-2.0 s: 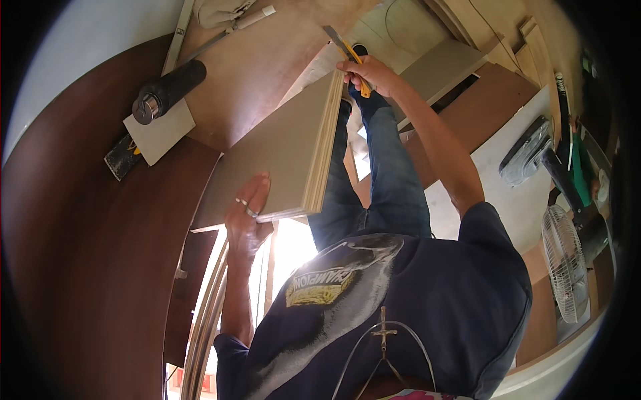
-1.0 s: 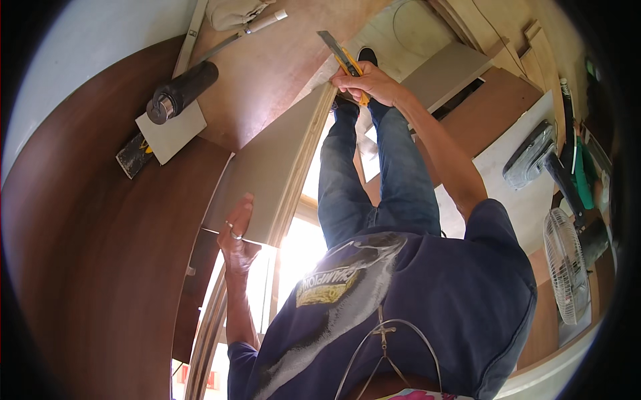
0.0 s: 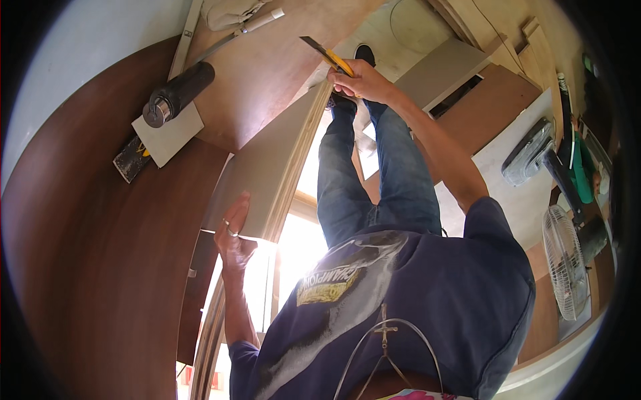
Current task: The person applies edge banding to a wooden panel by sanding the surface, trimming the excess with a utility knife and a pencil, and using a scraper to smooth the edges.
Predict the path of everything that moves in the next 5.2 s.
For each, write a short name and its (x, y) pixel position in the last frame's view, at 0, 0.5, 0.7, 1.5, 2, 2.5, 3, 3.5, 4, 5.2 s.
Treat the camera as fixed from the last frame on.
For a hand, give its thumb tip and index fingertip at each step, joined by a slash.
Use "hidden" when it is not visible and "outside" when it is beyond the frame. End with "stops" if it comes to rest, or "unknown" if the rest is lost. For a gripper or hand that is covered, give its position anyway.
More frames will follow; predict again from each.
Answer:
laminated plywood panel: (272, 165) (271, 163) (269, 160) (270, 163) (268, 165) (270, 169) (270, 160) (284, 109) (326, 46) (328, 70)
yellow utility knife: (335, 61) (334, 58) (353, 75) (344, 83) (338, 77) (335, 70) (381, 57) (325, 74) (351, 50) (350, 45)
left hand: (257, 216)/(249, 203) (254, 219)/(238, 207) (248, 216)/(236, 206) (245, 215)/(233, 205) (246, 218)/(231, 204) (249, 220)/(238, 209) (255, 214)/(241, 198) (267, 153)/(259, 138) (310, 59)/(304, 42) (331, 63)/(337, 38)
right hand: (331, 78)/(333, 83) (326, 74)/(329, 77) (342, 81)/(343, 82) (339, 90)/(337, 89) (335, 84)/(337, 79) (323, 76)/(327, 85) (369, 70)/(366, 61) (311, 79)/(312, 66) (342, 50)/(340, 50) (343, 50)/(339, 46)

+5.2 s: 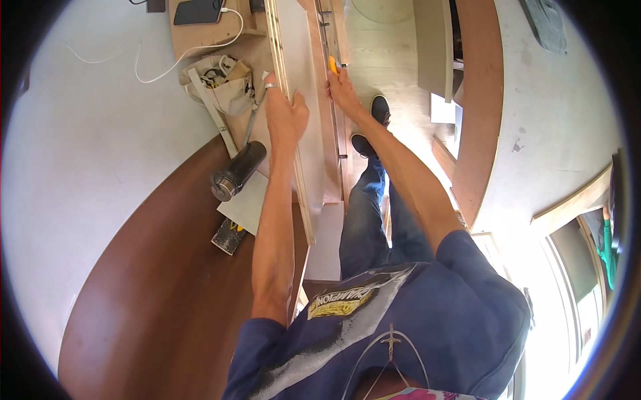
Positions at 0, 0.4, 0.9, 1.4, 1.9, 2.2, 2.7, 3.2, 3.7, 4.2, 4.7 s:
laminated plywood panel: (301, 100) (301, 88) (304, 82) (294, 91) (303, 92) (314, 94) (306, 124) (312, 136) (300, 146) (301, 154) (301, 158)
yellow utility knife: (332, 64) (315, 32) (317, 30) (303, 32) (308, 34) (318, 38) (310, 62) (317, 80) (308, 110) (317, 132) (322, 157)
left hand: (297, 94)/(284, 74) (302, 98)/(289, 85) (302, 101)/(289, 86) (295, 101)/(282, 88) (301, 99)/(288, 83) (310, 94)/(297, 79) (296, 94)/(286, 78) (300, 90)/(287, 75) (291, 89)/(272, 73) (285, 85)/(268, 67) (282, 83)/(259, 64)
right hand: (327, 73)/(328, 71) (312, 38)/(317, 35) (311, 34)/(317, 31) (301, 39)/(305, 38) (304, 38)/(310, 39) (312, 44)/(319, 43) (306, 66)/(313, 65) (311, 85)/(318, 83) (310, 115)/(316, 110) (316, 140)/(322, 132) (320, 165)/(326, 156)

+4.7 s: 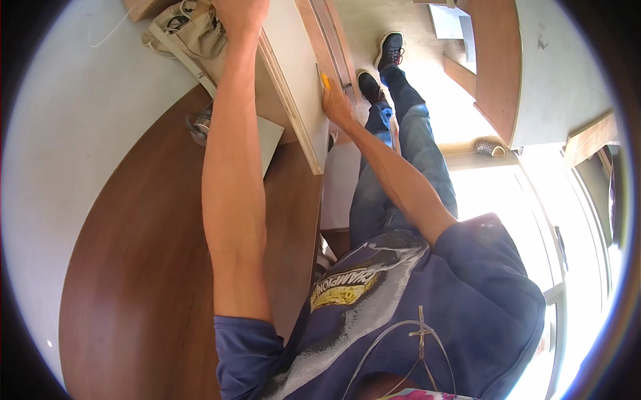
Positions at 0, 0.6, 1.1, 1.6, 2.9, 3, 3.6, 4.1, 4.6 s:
laminated plywood panel: (292, 65) (293, 73) (300, 70) (281, 19) outside outside outside outside outside
yellow utility knife: (324, 79) (332, 109) (340, 124) (341, 54) outside outside outside outside outside
right hand: (324, 88)/(329, 78) (333, 116)/(339, 104) (338, 132)/(343, 119) (340, 67)/(345, 53) outside outside outside outside outside

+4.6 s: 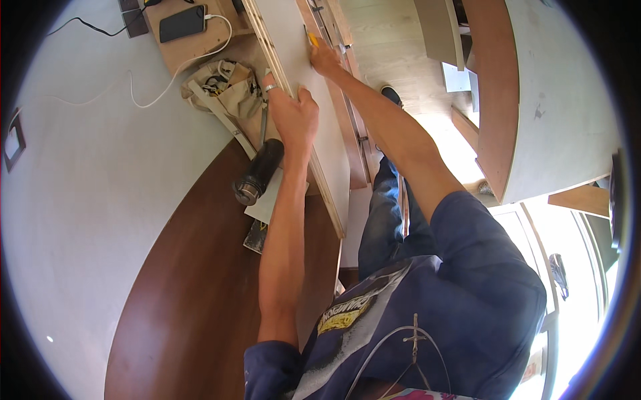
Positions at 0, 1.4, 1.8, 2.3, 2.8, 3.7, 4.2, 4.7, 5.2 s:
laminated plywood panel: (307, 90) (323, 142) (325, 146) (329, 151) (331, 153) (318, 120) (314, 90) (318, 73) (306, 80)
yellow utility knife: (311, 39) (336, 116) (341, 130) (349, 155) (354, 171) (372, 169) (317, 19) (318, 8) (306, 13)
left hand: (301, 87)/(284, 72) (296, 79)/(276, 66) (289, 80)/(279, 65) (291, 79)/(278, 61) (296, 75)/(284, 58) (298, 84)/(280, 67) (307, 89)/(289, 72) stops
right hand: (308, 45)/(316, 39) (335, 124)/(340, 114) (340, 138)/(346, 126) (348, 162)/(352, 151) (353, 177)/(358, 165) (370, 175)/(374, 163) (318, 25)/(322, 20) (303, 20)/(308, 14) (305, 18)/(310, 14)

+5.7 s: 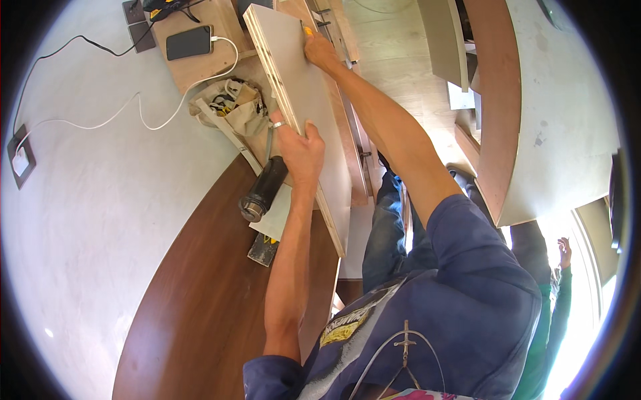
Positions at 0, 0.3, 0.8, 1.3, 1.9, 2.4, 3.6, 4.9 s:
laminated plywood panel: (304, 112) (307, 112) (317, 116) (330, 142) (327, 160) (327, 163) (325, 177) (315, 165)
yellow utility knife: (306, 31) (309, 36) (315, 48) (325, 62) (327, 91) (334, 110) (346, 163) (357, 199)
left hand: (308, 123)/(291, 105) (310, 121)/(292, 103) (308, 119)/(292, 103) (311, 114)/(293, 98) (304, 113)/(286, 97) (301, 109)/(281, 95) (291, 106)/(271, 83) (286, 106)/(267, 92)
right hand: (307, 34)/(312, 33) (306, 38)/(313, 39) (314, 52)/(321, 55) (321, 68)/(328, 66) (325, 96)/(331, 92) (333, 116)/(338, 110) (347, 169)/(351, 161) (359, 204)/(363, 196)

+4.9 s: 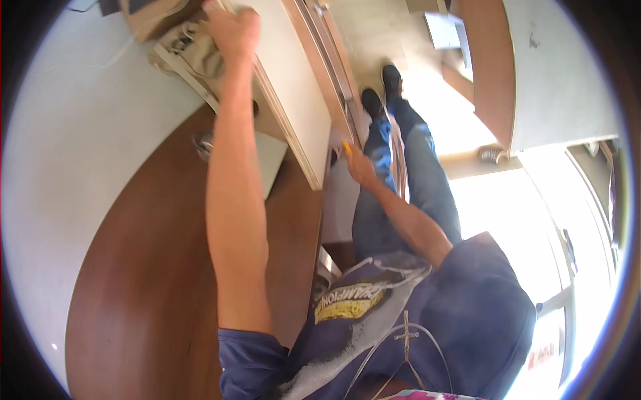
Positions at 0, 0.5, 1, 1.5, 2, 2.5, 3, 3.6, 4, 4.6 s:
laminated plywood panel: (289, 80) (289, 20) (256, 12) (262, 8) (263, 9) (277, 14) (287, 38) (294, 64) (301, 70) (294, 78)
yellow utility knife: (347, 148) (322, 12) outside outside outside outside (298, 11) (305, 30) (313, 46) (317, 74)
left hand: (252, 9)/(232, 2) (264, 11)/(248, 1) (261, 24)/(244, 12) (265, 23)/(245, 12) (268, 19)/(249, 9) (269, 15)/(249, 4) (265, 13)/(249, 1) (268, 9)/(249, 1) (270, 7)/outside (260, 10)/(237, 4)
right hand: (350, 153)/(353, 145) (315, 23)/(322, 16) outside outside outside (284, 4)/(294, 2) (293, 16)/(302, 13) (301, 35)/(308, 30) (308, 51)/(316, 47) (320, 82)/(326, 77)

